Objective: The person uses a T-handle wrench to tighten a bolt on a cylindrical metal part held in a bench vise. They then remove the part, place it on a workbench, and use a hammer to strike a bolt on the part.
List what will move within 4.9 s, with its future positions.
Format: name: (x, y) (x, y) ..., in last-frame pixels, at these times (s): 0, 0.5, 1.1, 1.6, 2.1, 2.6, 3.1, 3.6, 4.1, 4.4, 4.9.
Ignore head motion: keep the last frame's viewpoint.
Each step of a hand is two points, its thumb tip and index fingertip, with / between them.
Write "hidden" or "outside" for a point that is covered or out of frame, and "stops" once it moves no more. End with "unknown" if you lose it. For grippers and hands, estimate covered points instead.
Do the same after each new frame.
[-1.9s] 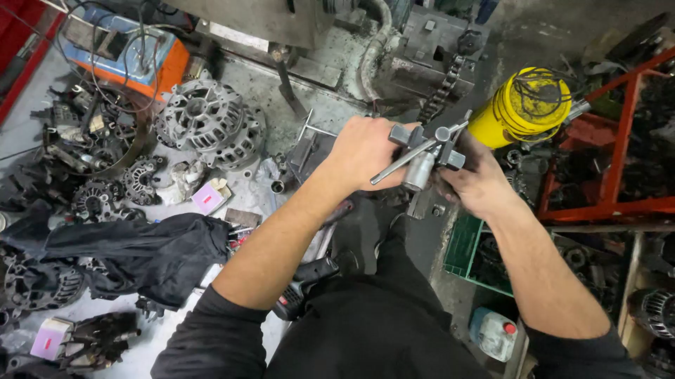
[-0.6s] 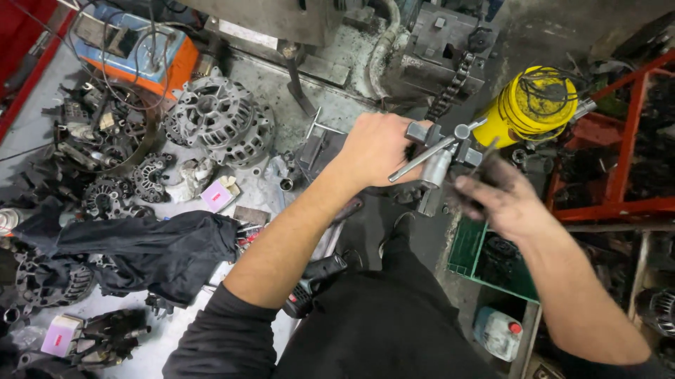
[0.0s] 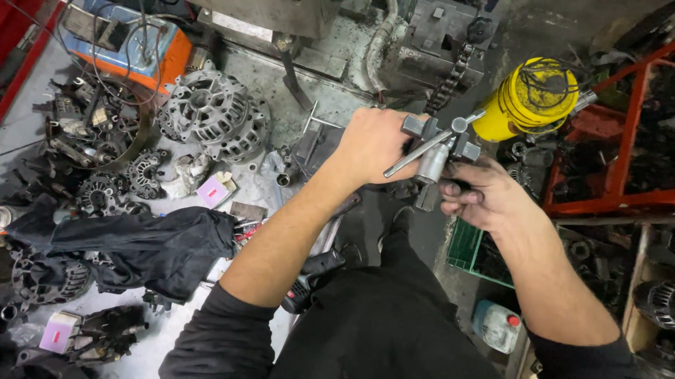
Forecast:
L-shaped hex key: (456, 183) (447, 191) (459, 180) (470, 171) (476, 165) hidden hidden hidden hidden (458, 187) (462, 181)
left hand: (423, 160)/(430, 131) (427, 160)/(428, 132) (436, 172)/(437, 137) (430, 159)/(428, 131) (424, 160)/(407, 140) (425, 159)/(414, 137) (422, 161)/(412, 140) (425, 165)/(419, 142) (425, 168)/(430, 137) (435, 171)/(439, 133) (422, 158)/(416, 141)
right hand: (454, 170)/(449, 166) (449, 176)/(438, 170) (448, 187)/(442, 167) (450, 187)/(458, 172) (470, 214)/(437, 189) (483, 240)/(456, 223) (500, 136)/(465, 180) (465, 146)/(445, 170) (443, 183)/(436, 163) (445, 189)/(446, 165) (449, 192)/(450, 178)

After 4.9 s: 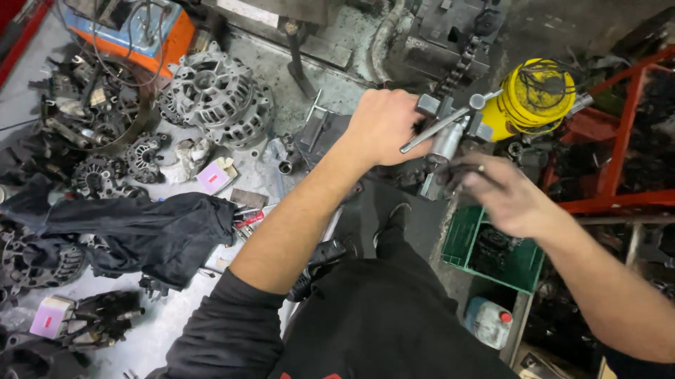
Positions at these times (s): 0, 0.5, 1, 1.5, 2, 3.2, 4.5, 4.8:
metal bearing puller with T-handle: (451, 126) (458, 127) (452, 125) (449, 126) (447, 129) (445, 131) (440, 128) (435, 129)
L-shaped hex key: (470, 168) (477, 170) (484, 172) (491, 174) (489, 119) (478, 108) hidden hidden
left hand: (431, 144)/(425, 126) (432, 145)/(424, 127) (430, 146)/(423, 126) (431, 146)/(422, 128) (435, 145)/(438, 117) (437, 146)/(444, 113) (442, 147)/(417, 128) (444, 151)/(415, 127)
right hand: (456, 179)/(458, 166) (466, 190)/(450, 181) (444, 192)/(451, 185) (467, 190)/(469, 179) (464, 146)/(460, 129) (478, 145)/(448, 127) (457, 159)/(456, 146) (446, 175)/(448, 153)

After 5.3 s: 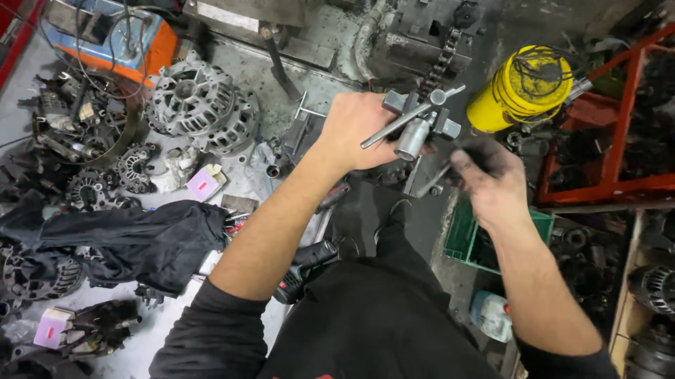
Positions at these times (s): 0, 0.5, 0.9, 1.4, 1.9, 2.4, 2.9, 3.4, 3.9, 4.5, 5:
metal bearing puller with T-handle: (419, 122) (423, 125) (425, 124) (422, 126) (420, 125) (418, 137) (420, 126) (421, 125) (432, 110) (428, 140) (411, 120)
L-shaped hex key: (436, 178) (440, 164) (437, 164) (442, 169) (444, 171) (441, 179) (446, 176) (438, 169) (433, 165) (443, 176) (442, 170)
left hand: (427, 150)/(400, 126) (406, 177)/(396, 117) (406, 168)/(395, 120) (405, 169)/(393, 125) (409, 172)/(396, 121) (396, 171)/(388, 129) (412, 174)/(393, 129) (397, 148)/(397, 122) (406, 144)/(403, 117) (403, 181)/(436, 88) (419, 172)/(414, 100)
right hand: (452, 160)/(453, 154) (473, 160)/(481, 156) (469, 163)/(475, 161) (453, 181)/(450, 175) (478, 171)/(438, 167) (450, 221)/(471, 192) (442, 190)/(452, 167) (459, 182)/(452, 182) (459, 190)/(467, 189) (456, 182)/(444, 188) (456, 182)/(450, 166)

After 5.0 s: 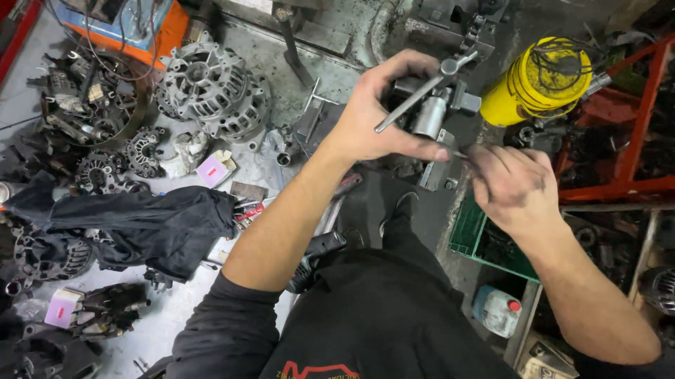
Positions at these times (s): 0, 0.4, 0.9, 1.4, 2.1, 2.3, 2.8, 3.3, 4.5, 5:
metal bearing puller with T-handle: (435, 99) (440, 108) (439, 107) (445, 104) (434, 108) (436, 109) (435, 115) (428, 122) (406, 117) (412, 141)
L-shaped hex key: (462, 156) (458, 154) (464, 157) (476, 156) (464, 156) (458, 154) (460, 159) (451, 162) (440, 159) (442, 160)
left hand: (440, 155)/(440, 77) (443, 162)/(449, 82) (445, 166)/(454, 84) (447, 161)/(450, 85) (435, 167)/(438, 88) (434, 164)/(439, 87) (435, 168)/(440, 93) (421, 177)/(431, 105) (408, 167)/(408, 97) (410, 189)/(420, 122)
right hand: (476, 170)/(471, 151) (475, 161)/(469, 154) (480, 180)/(486, 150) (504, 135)/(485, 129) (473, 172)/(477, 162) (493, 154)/(479, 185) (482, 170)/(477, 157) (477, 171)/(467, 175) (466, 166)/(448, 164) (450, 211)/(456, 177)

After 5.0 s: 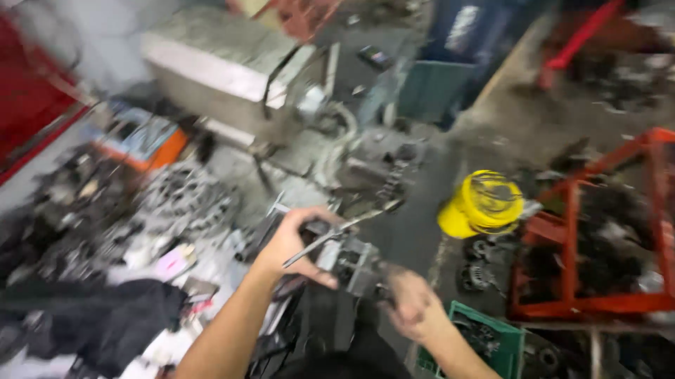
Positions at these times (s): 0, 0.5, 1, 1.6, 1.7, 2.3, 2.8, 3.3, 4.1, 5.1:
metal bearing puller with T-handle: (333, 244) (330, 235) (329, 222) (324, 222) (324, 222) (329, 220) (330, 222) (333, 231) (332, 235) (358, 216)
L-shaped hex key: (368, 261) (372, 262) (384, 245) (377, 233) (375, 233) (380, 237) (380, 238) (382, 243) hidden (382, 249)
left hand: (332, 283)/(340, 230) (333, 275)/(335, 222) (330, 260)/(331, 207) (326, 262)/(328, 206) (325, 262)/(329, 206) (330, 261)/(332, 206) (332, 262)/(333, 207) (334, 268)/(337, 214) (339, 273)/(337, 217) (367, 230)/(336, 198)
right hand: (382, 308)/(381, 276) (394, 270)/(393, 278) (409, 245)/(402, 256) (394, 230)/(393, 232) (390, 226)/(389, 230) (389, 247)/(382, 230) (392, 247)/(383, 232) (397, 244)/(389, 246) (393, 259)/(382, 242) (399, 256)/(390, 272)

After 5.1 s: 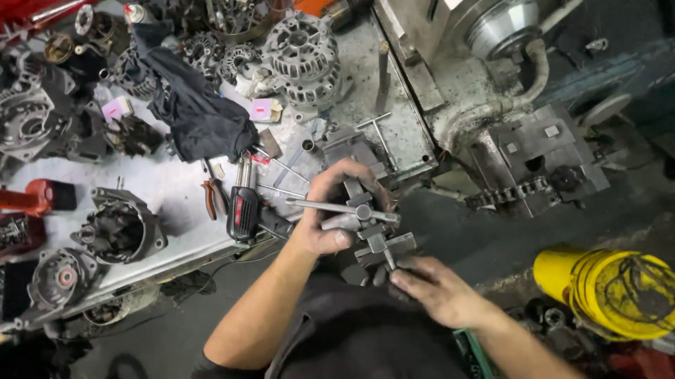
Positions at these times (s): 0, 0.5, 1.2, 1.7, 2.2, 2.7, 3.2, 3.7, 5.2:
metal bearing puller with T-handle: (364, 219) (370, 220) (368, 217) (367, 215) (375, 211) (368, 209) (381, 209) (371, 197) (362, 199)
L-shaped hex key: (389, 259) (401, 240) (399, 240) (404, 259) (412, 251) (406, 251) (417, 246) (415, 258) (376, 253)
left hand: (349, 240)/(370, 183) (357, 243)/(378, 188) (350, 237)/(373, 184) (352, 230)/(376, 178) (365, 227)/(382, 179) (352, 222)/(373, 177) (368, 225)/(384, 179) (365, 217)/(378, 165) (354, 212)/(368, 171)
right hand: (393, 280)/(376, 281) (414, 258)/(420, 270) (412, 241)/(421, 277) (409, 251)/(412, 245) (422, 272)/(427, 273) (429, 274)/(423, 267) (434, 257)/(442, 289) (429, 279)/(442, 303) (378, 281)/(385, 271)

